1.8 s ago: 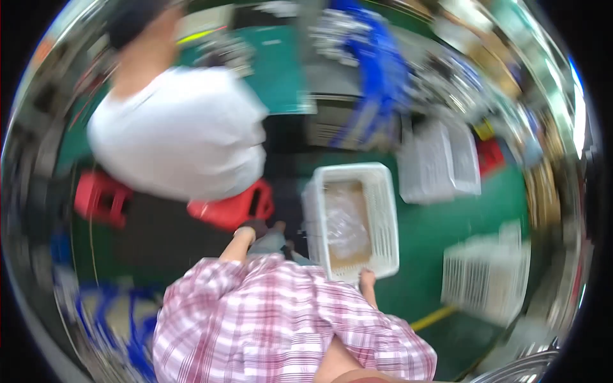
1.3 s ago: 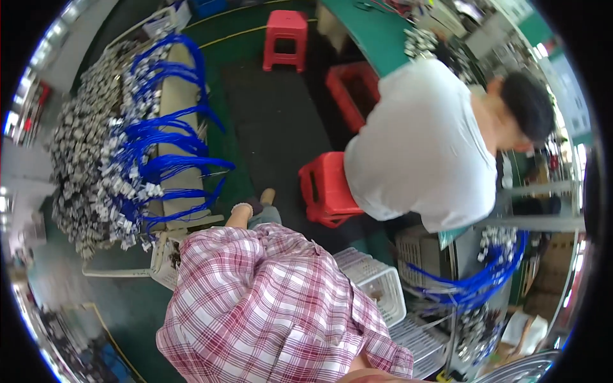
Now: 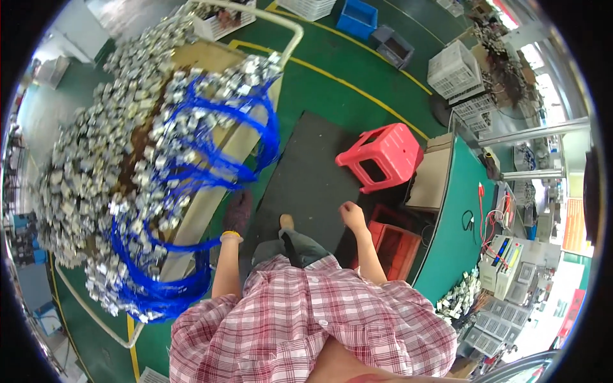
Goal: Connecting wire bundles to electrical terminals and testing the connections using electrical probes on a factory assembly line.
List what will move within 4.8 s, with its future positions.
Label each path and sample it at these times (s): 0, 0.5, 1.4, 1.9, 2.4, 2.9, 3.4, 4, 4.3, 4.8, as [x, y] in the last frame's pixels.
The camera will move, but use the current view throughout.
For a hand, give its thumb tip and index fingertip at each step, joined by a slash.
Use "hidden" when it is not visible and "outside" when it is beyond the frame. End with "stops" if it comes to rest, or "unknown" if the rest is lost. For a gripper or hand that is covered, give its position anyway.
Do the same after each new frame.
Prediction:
bundle of blue wires with white terminals: [206, 124] [218, 127] [173, 163] [103, 171] [187, 157] [236, 183] [303, 213] [411, 218] [463, 187] [480, 192]
left hand: [245, 198]/[246, 195] [255, 114]/[254, 112] [163, 101]/[162, 110] [124, 43]/[139, 35] [226, 52]/[216, 56] [376, 90]/[352, 138] [445, 165]/[460, 184] [461, 109]/[464, 111] [484, 86]/[487, 87] [517, 126]/[516, 126]
right hand: [341, 206]/[341, 207] [312, 139]/[312, 140] [257, 127]/[265, 114] [277, 115]/[282, 113] [234, 78]/[222, 106] [323, 105]/[329, 161] [453, 178]/[459, 194] [504, 168]/[506, 173] [515, 162]/[515, 160] [512, 182]/[511, 178]

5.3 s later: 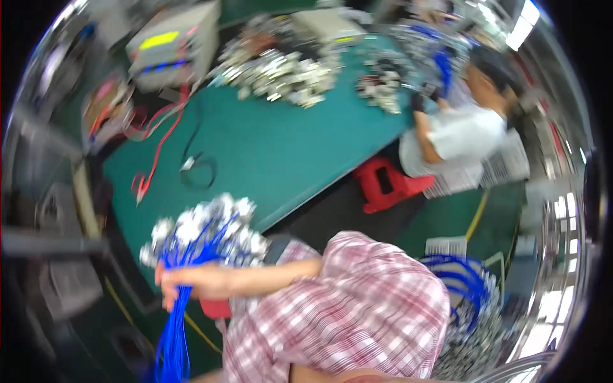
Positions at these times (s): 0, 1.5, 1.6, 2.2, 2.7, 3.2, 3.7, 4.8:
bundle of blue wires with white terminals: [194, 254] [153, 235] [153, 235] [150, 234] [156, 232] [155, 231] [150, 228] [160, 232]
red test clip probe: [141, 189] [141, 189] [141, 189] [141, 189] [141, 189] [141, 189] [141, 189] [136, 161]
black test clip probe: [191, 161] [191, 161] [191, 161] [191, 161] [191, 161] [188, 158] [178, 158] [186, 156]
left hand: [97, 319]/[94, 317] [143, 289]/[138, 285] [144, 288]/[139, 285] [146, 244]/[137, 232] [155, 249]/[146, 237] [160, 249]/[147, 237] [154, 252]/[146, 240] [131, 151]/[139, 154]
right hand: [165, 274]/[159, 281] [185, 282]/[190, 287] [194, 277]/[198, 284] [233, 245]/[230, 256] [215, 171]/[218, 169] [205, 145]/[202, 144] [201, 141]/[200, 139] [187, 136]/[184, 140]

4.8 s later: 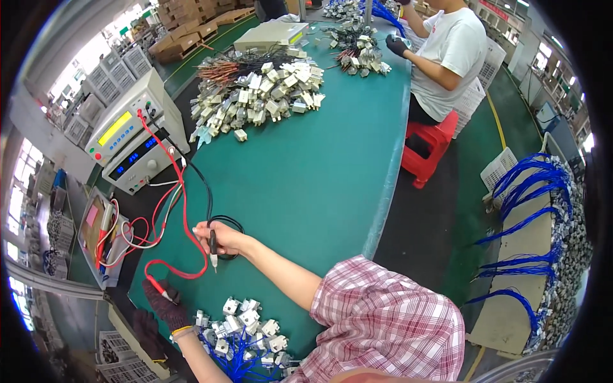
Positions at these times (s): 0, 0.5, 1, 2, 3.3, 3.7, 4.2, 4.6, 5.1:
bundle of blue wires with white terminals: [241, 349] [241, 349] [241, 349] [241, 349] [213, 356] [222, 349] [218, 342] stops
red test clip probe: [160, 289] [176, 268] [184, 354] [307, 271] [268, 332] [280, 288] [310, 289] [317, 266] [324, 266]
black test clip probe: [214, 251] [194, 280] [206, 356] [316, 295] [281, 362] [285, 316] [310, 317] [318, 298] [324, 299]
white terminal with blue wire: hidden hidden hidden hidden [207, 369] [207, 369] [207, 372] [219, 368] [206, 365]
left hand: [147, 280]/[159, 278] [177, 274]/[176, 265] [177, 356]/[180, 336] [296, 364]/[286, 357] outside outside [211, 363]/[199, 362] [223, 361]/[213, 364] [194, 351]/[181, 344]
right hand: [200, 227]/[200, 234] [172, 261]/[177, 265] [209, 382]/[196, 369] [308, 288]/[304, 280] [279, 347]/[263, 341] [279, 298]/[271, 295] [306, 300]/[307, 300] [316, 282]/[311, 275] [322, 278]/[314, 268]

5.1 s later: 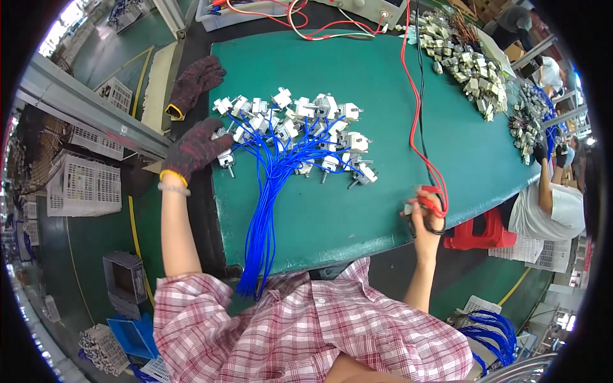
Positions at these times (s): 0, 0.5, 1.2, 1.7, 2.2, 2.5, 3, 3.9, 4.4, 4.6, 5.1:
red test clip probe: [424, 199] [424, 198] [254, 139] [265, 144] [274, 138] [254, 111] [245, 140] [243, 153] [243, 149] [238, 149] [232, 156]
black test clip probe: [409, 218] [405, 215] [260, 190] [283, 180] [291, 180] [261, 157] [250, 176] [249, 185] [247, 180] [244, 180] [241, 191]
white terminal with blue wire: [226, 159] [226, 159] [202, 175] [217, 169] [223, 181] [217, 155] [231, 165] [225, 166] [225, 167] [221, 167] [216, 177]
left hand: [228, 137]/[220, 121] [213, 134]/[207, 119] [218, 191]/[226, 172] [191, 157]/[187, 151] [216, 184]/[216, 171] [214, 174]/[210, 151] [222, 160]/[223, 141] [227, 173]/[213, 152] [225, 170]/[212, 153] [226, 171]/[212, 154] [214, 174]/[215, 159]
right hand: [416, 205]/[420, 192] [406, 204]/[417, 193] [253, 165]/[249, 141] [271, 159]/[261, 142] [281, 157]/[270, 135] [255, 132]/[245, 115] [243, 160]/[233, 146] [242, 173]/[230, 157] [237, 168]/[231, 157] [233, 168]/[228, 158] [226, 174]/[222, 165]

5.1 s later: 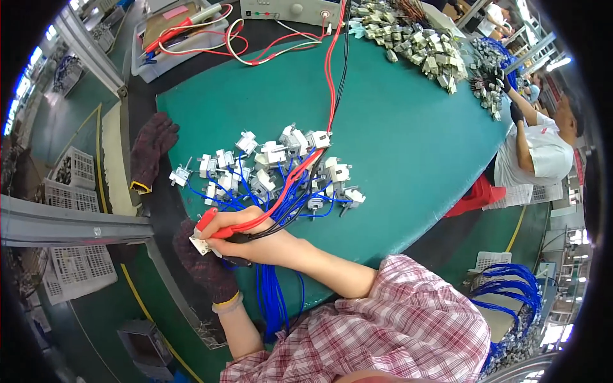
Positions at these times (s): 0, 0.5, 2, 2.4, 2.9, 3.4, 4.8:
red test clip probe: [211, 227] [247, 169] [194, 206] [198, 206] [197, 209] [194, 215] [231, 149]
black test clip probe: [233, 259] [268, 205] [220, 235] [225, 235] [219, 238] [219, 240] [240, 168]
white terminal with blue wire: [200, 243] [219, 281] [240, 270] stops
white terminal with blue wire: [205, 219] [205, 219] [200, 235] [200, 236] [199, 239] [200, 239] [218, 278]
left hand: [197, 241]/[192, 224] [213, 296]/[200, 275] [223, 238]/[180, 208] [221, 239]/[181, 211] [215, 239]/[187, 206] [221, 238]/[189, 207] [185, 191]/[165, 176]
right hand: [212, 247]/[205, 239] [254, 179]/[240, 168] [199, 224]/[190, 219] [204, 225]/[197, 222] [200, 234]/[198, 227] [202, 234]/[202, 231] [231, 149]/[220, 146]

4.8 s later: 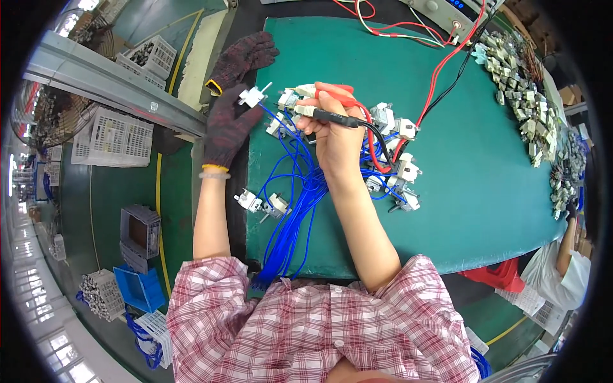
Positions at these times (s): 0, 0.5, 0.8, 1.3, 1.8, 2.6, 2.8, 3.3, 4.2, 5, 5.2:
red test clip probe: [326, 93] [313, 97] [276, 116] [267, 131] [269, 134] [257, 140] [268, 130] [327, 96] [280, 111] [267, 124] [257, 128]
black test clip probe: [326, 115] [314, 118] [282, 157] [277, 171] [270, 166] [268, 176] [273, 167] [330, 120] [289, 146] [271, 159] [262, 163]
white terminal with blue wire: [252, 97] [201, 131] [235, 143] [262, 155] [258, 156] [254, 162] [254, 156] [240, 194] stops
white terminal with blue wire: hidden hidden hidden hidden hidden [280, 125] [280, 125] [280, 125] [260, 141] [259, 146] [251, 151]
left hand: [260, 111]/[246, 89] [217, 141]/[203, 122] [253, 147]/[239, 129] [277, 170]/[263, 139] [276, 167]/[265, 138] [274, 173]/[259, 139] [264, 170]/[259, 140] [252, 163]/[249, 153] [273, 151]/[266, 125] [273, 159]/[264, 126] [263, 162]/[257, 129]
right hand: [327, 93]/[317, 85] [317, 95]/[305, 90] [269, 130]/[264, 120] [262, 151]/[256, 142] [267, 153]/[263, 147] [256, 158]/[253, 149] [261, 152]/[259, 146] [332, 96]/[321, 87] [277, 117]/[272, 116] [260, 141]/[256, 133] [251, 147]/[249, 138]

